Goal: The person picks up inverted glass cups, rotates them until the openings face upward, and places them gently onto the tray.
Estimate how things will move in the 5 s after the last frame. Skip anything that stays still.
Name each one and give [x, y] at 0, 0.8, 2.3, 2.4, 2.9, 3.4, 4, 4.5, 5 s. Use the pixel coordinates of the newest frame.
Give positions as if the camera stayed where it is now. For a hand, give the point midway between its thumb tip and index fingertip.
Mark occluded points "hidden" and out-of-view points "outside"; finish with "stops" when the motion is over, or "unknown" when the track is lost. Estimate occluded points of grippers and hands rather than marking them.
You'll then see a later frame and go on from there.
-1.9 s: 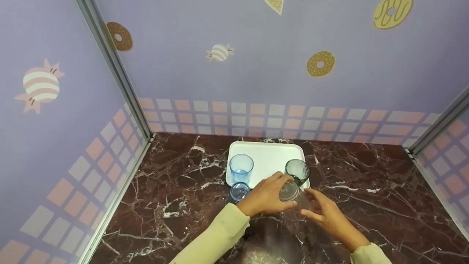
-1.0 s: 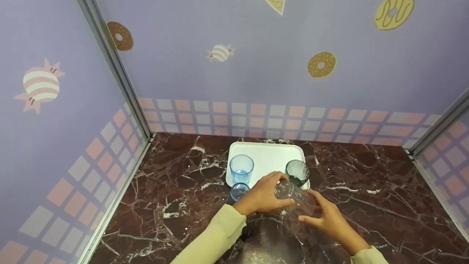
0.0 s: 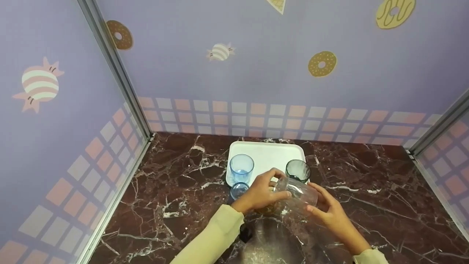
clear glass cup: [297, 195] [299, 192] [306, 181] [307, 179] [311, 172] [315, 165] [317, 165] [318, 164] [317, 161]
left hand: [286, 184] [287, 181] [279, 182] [278, 182] [268, 187] [260, 186] [256, 192] [250, 190] [248, 189]
right hand: [304, 192] [310, 184] [319, 173] [319, 172] [322, 166] [325, 158] [328, 158] [327, 154] [325, 151]

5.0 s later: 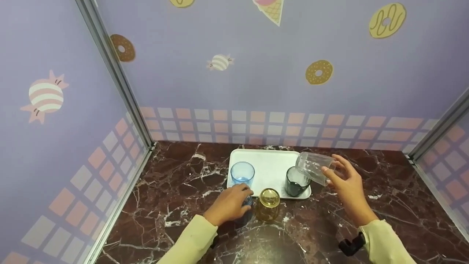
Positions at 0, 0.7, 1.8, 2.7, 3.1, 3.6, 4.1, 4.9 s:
clear glass cup: [317, 167] [315, 164] [313, 162] [310, 160] stops
right hand: [324, 158] [321, 154] [318, 152] [313, 150] [310, 150] [309, 149] stops

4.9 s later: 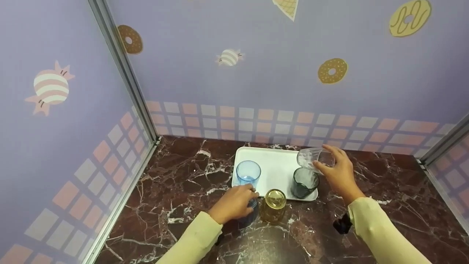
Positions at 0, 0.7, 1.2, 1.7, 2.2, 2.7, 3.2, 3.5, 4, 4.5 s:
clear glass cup: [317, 160] [314, 158] [314, 157] [316, 157] [315, 158] [311, 158] [306, 159] stops
right hand: [315, 151] [313, 148] [313, 148] [315, 148] [314, 150] [309, 149] [304, 150] [302, 151] stops

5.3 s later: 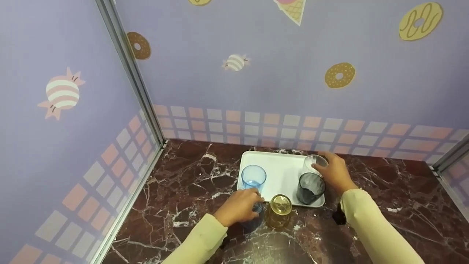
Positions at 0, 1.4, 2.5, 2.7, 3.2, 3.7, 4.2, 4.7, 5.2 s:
dark blue glass cup: [253, 213] [253, 213] [255, 215] [256, 216] [260, 218] [269, 220] [277, 224] [280, 223] [282, 218]
left hand: [258, 205] [254, 206] [255, 206] [257, 207] [263, 212] [272, 213] [282, 215] [286, 212] [290, 206]
right hand: [313, 156] [319, 170] [313, 180] [311, 182] [299, 189] [287, 203] [282, 214] [278, 214] [280, 209]

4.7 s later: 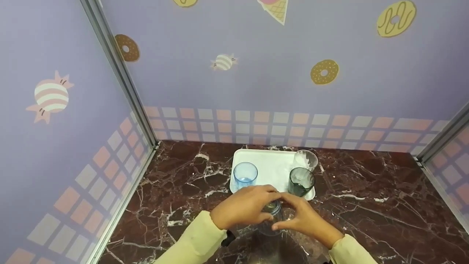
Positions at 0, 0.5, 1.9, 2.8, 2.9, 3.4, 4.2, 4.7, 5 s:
dark blue glass cup: [270, 216] [273, 211] [281, 198] [279, 194] [278, 191] [271, 180] [261, 160] [253, 154] [250, 151]
left hand: [276, 204] [280, 199] [265, 182] [262, 180] [261, 178] [254, 169] [248, 151] [246, 145] [246, 142]
right hand: [269, 208] [270, 202] [283, 195] [284, 191] [284, 189] [283, 187] [268, 198] stops

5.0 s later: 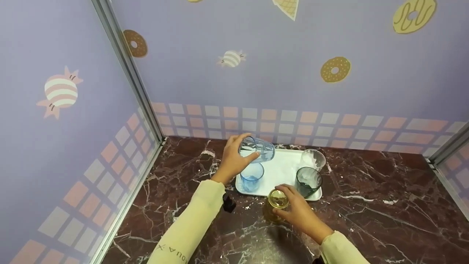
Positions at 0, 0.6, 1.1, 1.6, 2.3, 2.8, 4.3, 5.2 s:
yellow glass cup: [276, 205] [275, 204] [275, 203] [275, 203] [278, 201] [280, 198] [290, 183] [289, 182]
left hand: [253, 141] [257, 137] [261, 137] [260, 138] [259, 145] [259, 146] [268, 154] [274, 159]
right hand: [272, 196] [270, 195] [270, 194] [271, 194] [277, 189] [281, 185] [291, 175] [294, 178]

